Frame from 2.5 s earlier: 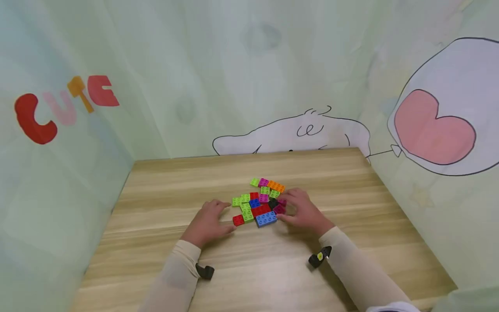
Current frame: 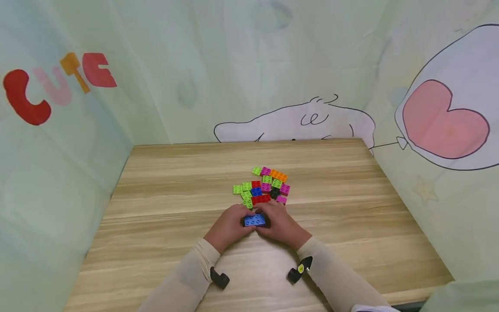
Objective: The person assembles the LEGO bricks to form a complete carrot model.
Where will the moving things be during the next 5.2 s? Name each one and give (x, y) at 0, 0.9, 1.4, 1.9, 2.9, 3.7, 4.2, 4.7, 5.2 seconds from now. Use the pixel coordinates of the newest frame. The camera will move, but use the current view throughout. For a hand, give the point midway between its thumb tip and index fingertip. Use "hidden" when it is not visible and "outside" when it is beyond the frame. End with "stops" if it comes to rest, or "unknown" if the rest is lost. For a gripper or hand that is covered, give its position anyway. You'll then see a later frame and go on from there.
long red brick: (261, 198) (261, 198) (261, 198) (261, 198) (259, 202) (273, 212) (265, 215) stops
right hand: (245, 218) (245, 219) (245, 217) (245, 219) (247, 202) (256, 212) (249, 215) stops

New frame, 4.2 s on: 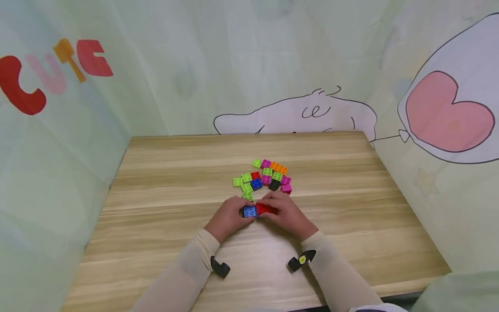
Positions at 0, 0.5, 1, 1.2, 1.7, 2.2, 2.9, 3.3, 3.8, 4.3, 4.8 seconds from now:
long light blue brick: (252, 211) (252, 212) (253, 213) (253, 213) (255, 216) (264, 219) (263, 218) (260, 212) (259, 216) (261, 215) (264, 215)
long red brick: (266, 209) (266, 209) (267, 210) (267, 210) (268, 211) (278, 215) (277, 214) (275, 208) (272, 208) stops
long orange brick: (278, 167) (278, 167) (278, 167) (278, 167) (278, 167) (280, 169) (277, 164) (255, 190) (252, 208) stops
left hand: (246, 212) (246, 213) (247, 214) (247, 214) (249, 203) (266, 169) (266, 165) (246, 191) (244, 209) (250, 211) (250, 210)
right hand: (250, 209) (248, 210) (248, 211) (249, 211) (250, 211) (260, 214) (259, 214) (258, 209) (255, 208) (254, 209) (270, 188)

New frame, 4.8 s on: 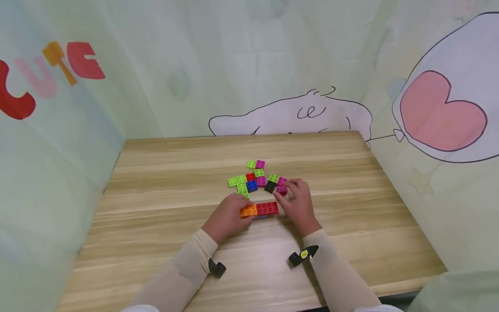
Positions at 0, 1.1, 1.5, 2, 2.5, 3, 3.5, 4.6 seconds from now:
small magenta brick: (281, 190) (272, 202) stops
small lime green brick: (244, 194) (244, 194) (244, 194) (244, 194) (244, 194) (244, 194) (237, 192) (238, 207)
left hand: (245, 211) (243, 208) (243, 208) (244, 208) (244, 208) (235, 192) (232, 192) (232, 209)
right hand: (266, 189) (264, 201) (262, 200) (259, 198) (256, 200) (254, 205) stops

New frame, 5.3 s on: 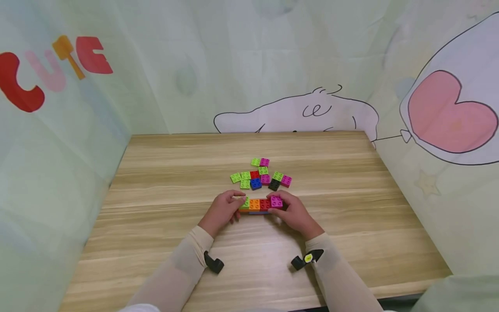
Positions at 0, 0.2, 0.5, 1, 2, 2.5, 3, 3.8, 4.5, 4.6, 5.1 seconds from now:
small magenta brick: (286, 180) (286, 180) (286, 180) (286, 181) (262, 199) (258, 201) stops
small lime green brick: (278, 176) (278, 176) (278, 176) (278, 176) (278, 176) (278, 176) (278, 176) (277, 176) (286, 175) (283, 179) (269, 198)
right hand: (258, 202) (258, 203) (266, 190) (276, 180) (252, 200) (248, 201) (248, 201) (269, 176) (274, 175) (271, 179) (256, 198)

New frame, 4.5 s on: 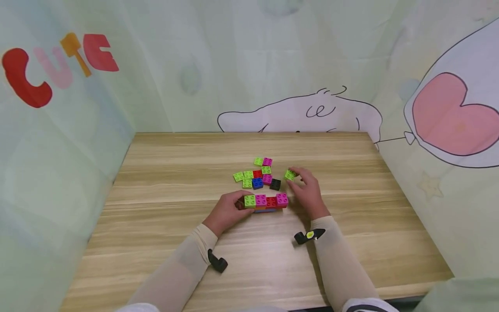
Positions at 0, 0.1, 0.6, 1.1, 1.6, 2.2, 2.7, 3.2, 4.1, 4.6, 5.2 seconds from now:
small lime green brick: (290, 175) (287, 179) (272, 198) stops
small dark blue brick: (257, 183) (257, 183) (257, 183) (257, 183) (257, 183) (257, 183) (257, 183) (257, 182) (256, 195) stops
left hand: (246, 203) (245, 203) (246, 203) (246, 202) (246, 202) (246, 202) (236, 180) (249, 182) (248, 197) stops
right hand: (277, 175) (275, 179) (260, 198) stops

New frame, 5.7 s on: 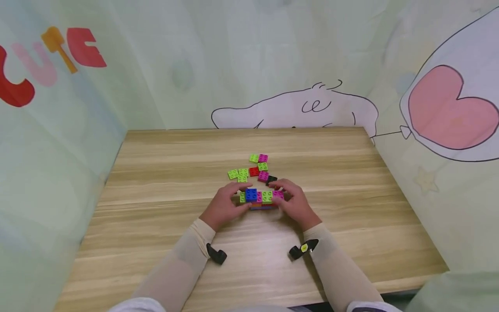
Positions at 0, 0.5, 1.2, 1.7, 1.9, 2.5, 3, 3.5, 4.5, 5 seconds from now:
small black brick: (271, 179) (272, 180) (279, 180) (268, 193) (267, 192) (262, 193) stops
small magenta brick: (263, 176) (263, 176) (263, 176) (263, 176) (263, 176) (263, 176) (263, 176) (263, 176) (276, 189) (273, 193)
right hand: (262, 188) (261, 180) (269, 181) (258, 194) (257, 193) (252, 194) (252, 195) (263, 174) (266, 188) (263, 195)

